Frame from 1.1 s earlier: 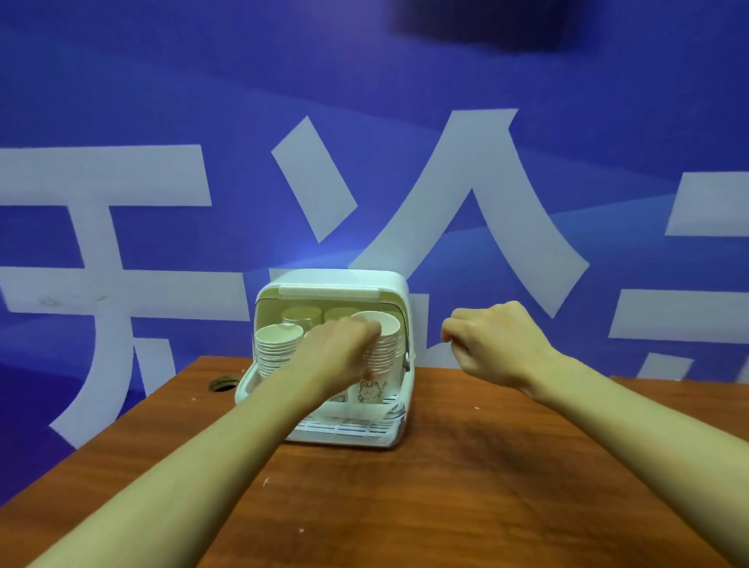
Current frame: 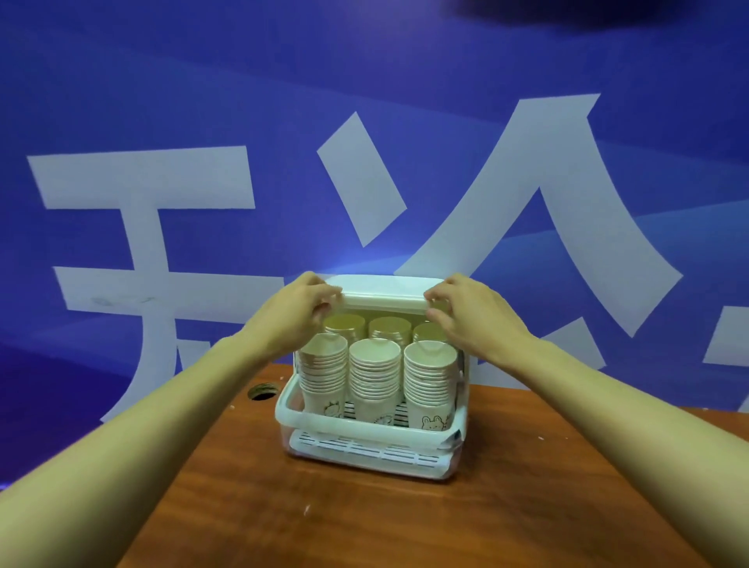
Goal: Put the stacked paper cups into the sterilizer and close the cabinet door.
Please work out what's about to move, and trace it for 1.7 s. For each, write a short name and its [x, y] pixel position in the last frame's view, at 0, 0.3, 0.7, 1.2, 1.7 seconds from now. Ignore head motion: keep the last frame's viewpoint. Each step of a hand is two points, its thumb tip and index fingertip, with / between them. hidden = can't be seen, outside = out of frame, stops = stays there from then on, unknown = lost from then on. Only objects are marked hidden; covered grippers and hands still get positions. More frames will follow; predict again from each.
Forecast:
clear sterilizer door with white handle: [383, 300] [380, 305] [372, 321] [369, 364] [371, 380]
left hand: [329, 303]/[343, 296] [331, 303]/[336, 301] [334, 324]/[330, 320] [322, 389]/[320, 383] [322, 411]/[327, 407]
right hand: [427, 307]/[426, 301] [424, 301]/[424, 303] [413, 322]/[415, 322] [415, 394]/[423, 400] [408, 422]/[418, 430]

